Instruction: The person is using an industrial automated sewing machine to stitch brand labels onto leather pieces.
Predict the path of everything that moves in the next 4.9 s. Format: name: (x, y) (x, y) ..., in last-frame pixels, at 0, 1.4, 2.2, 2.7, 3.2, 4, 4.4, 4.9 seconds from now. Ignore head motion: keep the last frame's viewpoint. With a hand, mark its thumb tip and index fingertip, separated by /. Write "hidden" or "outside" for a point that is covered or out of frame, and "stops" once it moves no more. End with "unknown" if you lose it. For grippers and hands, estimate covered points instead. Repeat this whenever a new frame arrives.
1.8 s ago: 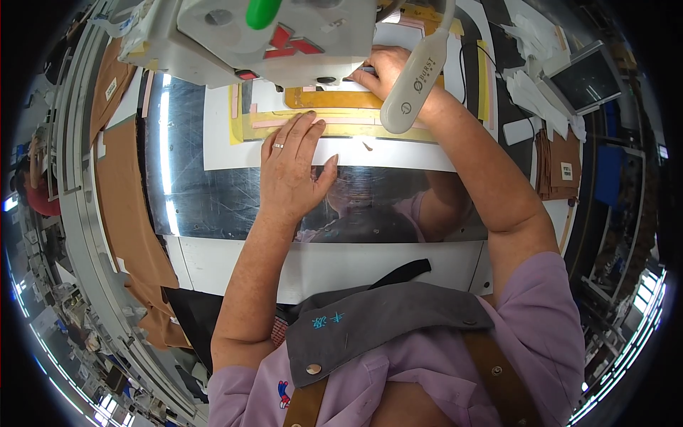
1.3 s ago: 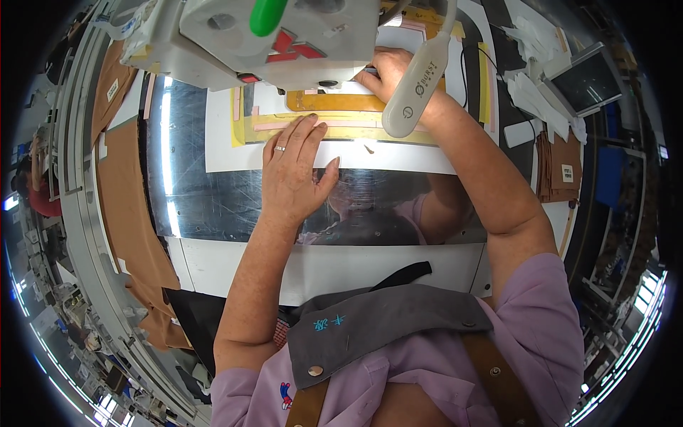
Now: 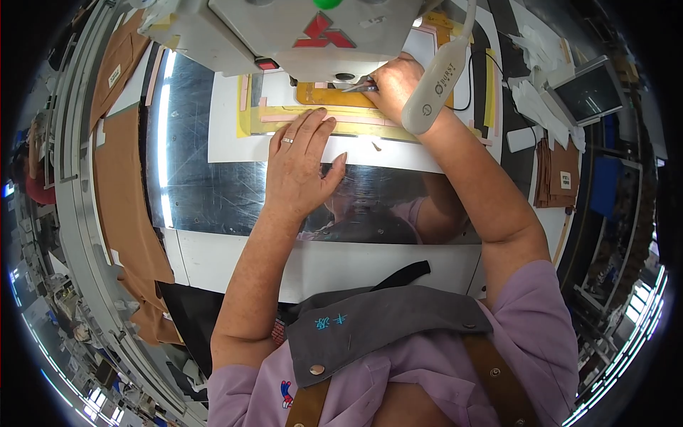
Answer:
metal thread snips: (361, 86) (440, 194) (477, 192) (475, 191) (473, 192) (460, 177) hidden hidden
right hand: (366, 93)/(358, 74) (427, 177)/(441, 176) (457, 178)/(466, 173) (453, 177)/(462, 173) (453, 177)/(461, 172) (443, 170)/(454, 158) (378, 100)/(382, 90) (356, 73)/(378, 70)

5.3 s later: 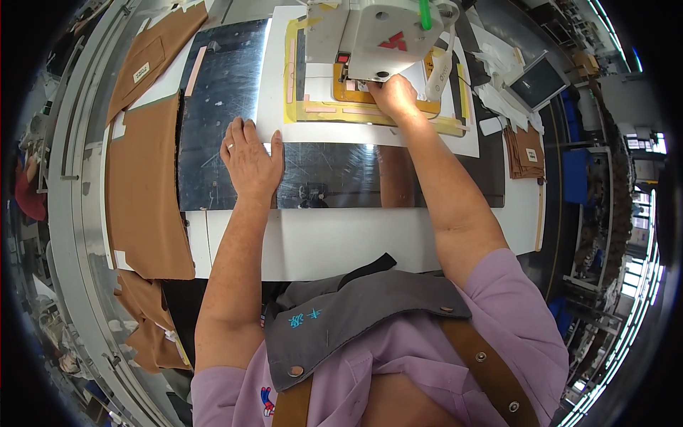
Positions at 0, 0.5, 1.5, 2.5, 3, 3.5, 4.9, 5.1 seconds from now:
metal thread snips: hidden hidden (381, 86) (432, 104) (457, 116) (411, 89) stops
left hand: (275, 134)/(249, 121) (274, 134)/(247, 121) (274, 135)/(247, 121) (386, 196)/(389, 180) (369, 164)/(359, 176) (359, 165)/(356, 171) (363, 168)/(362, 171) (363, 168)/(362, 170)
right hand: (365, 83)/(381, 84) (367, 86)/(380, 88) (370, 87)/(379, 85) (405, 190)/(409, 185) (455, 117)/(457, 114) (410, 91)/(412, 85) (420, 86)/(424, 89) (419, 86)/(423, 89)

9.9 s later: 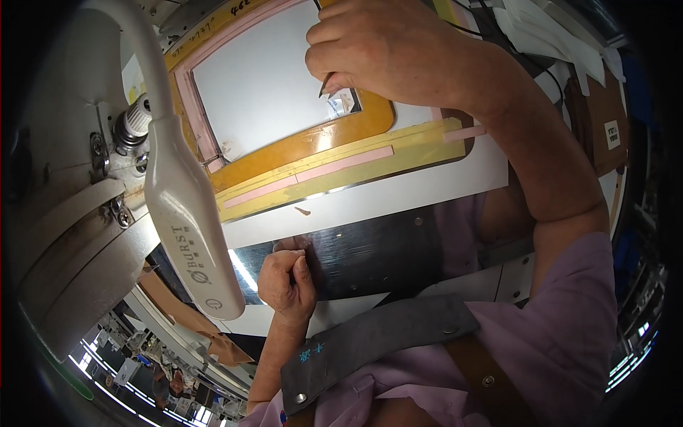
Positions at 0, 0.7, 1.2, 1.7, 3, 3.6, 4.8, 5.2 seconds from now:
metal thread snips: (326, 84) (325, 88) (338, 89) (351, 105) (372, 113) (377, 299) (306, 283) (327, 342)
left hand: (298, 254)/(300, 255) (299, 254)/(299, 255) (300, 254)/(300, 254) (301, 250)/(303, 251) (307, 246)/(305, 248) (328, 263)/(343, 245) (268, 297)/(289, 300) (324, 304)/(329, 305)
right hand: (338, 79)/(347, 75) (329, 89)/(340, 80) (333, 106)/(343, 79) (344, 85)/(355, 84) (371, 116)/(358, 95) (362, 280)/(363, 281) (297, 287)/(302, 279) (320, 336)/(314, 342)

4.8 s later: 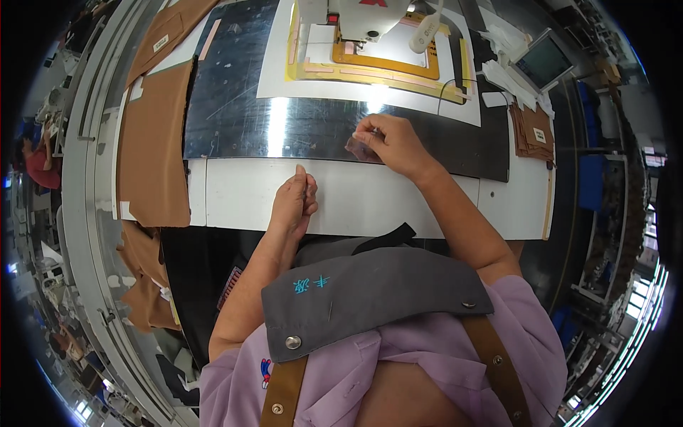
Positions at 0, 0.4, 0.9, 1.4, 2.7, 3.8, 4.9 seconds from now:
metal thread snips: (365, 137) (342, 210) (321, 215) (361, 184) hidden hidden hidden
left hand: (299, 167)/(314, 181) (350, 185)/(356, 185) (286, 172)/(301, 203) (261, 261)/(270, 259) (225, 351)/(225, 350) (234, 355)/(231, 355) (227, 335)/(228, 338)
right hand: (357, 138)/(360, 136) (343, 207)/(341, 203) (322, 202)/(324, 197) (353, 178)/(361, 172) (381, 137)/(398, 136) (366, 128)/(384, 125) (362, 120)/(379, 117)

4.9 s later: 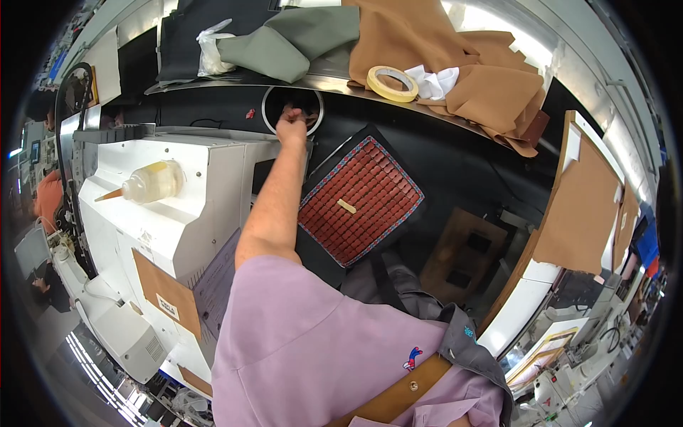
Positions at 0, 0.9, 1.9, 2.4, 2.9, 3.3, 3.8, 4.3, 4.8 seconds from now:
large brown fabric panel: (579, 208) (579, 208) (579, 208) (579, 208) (579, 208) (584, 207) (578, 182) (579, 182) (573, 168)
left hand: (294, 114)/(289, 113) outside outside (494, 388)/(498, 383) (522, 329)/(532, 322) (575, 256)/(588, 247) (582, 229)/(581, 220) (580, 229)/(577, 224) (581, 203)/(583, 196)
right hand: (496, 343)/(491, 348) (436, 391)/(435, 393) (424, 410)/(424, 414) (422, 409)/(425, 412) (445, 405)/(448, 408) (463, 389)/(470, 391) stops

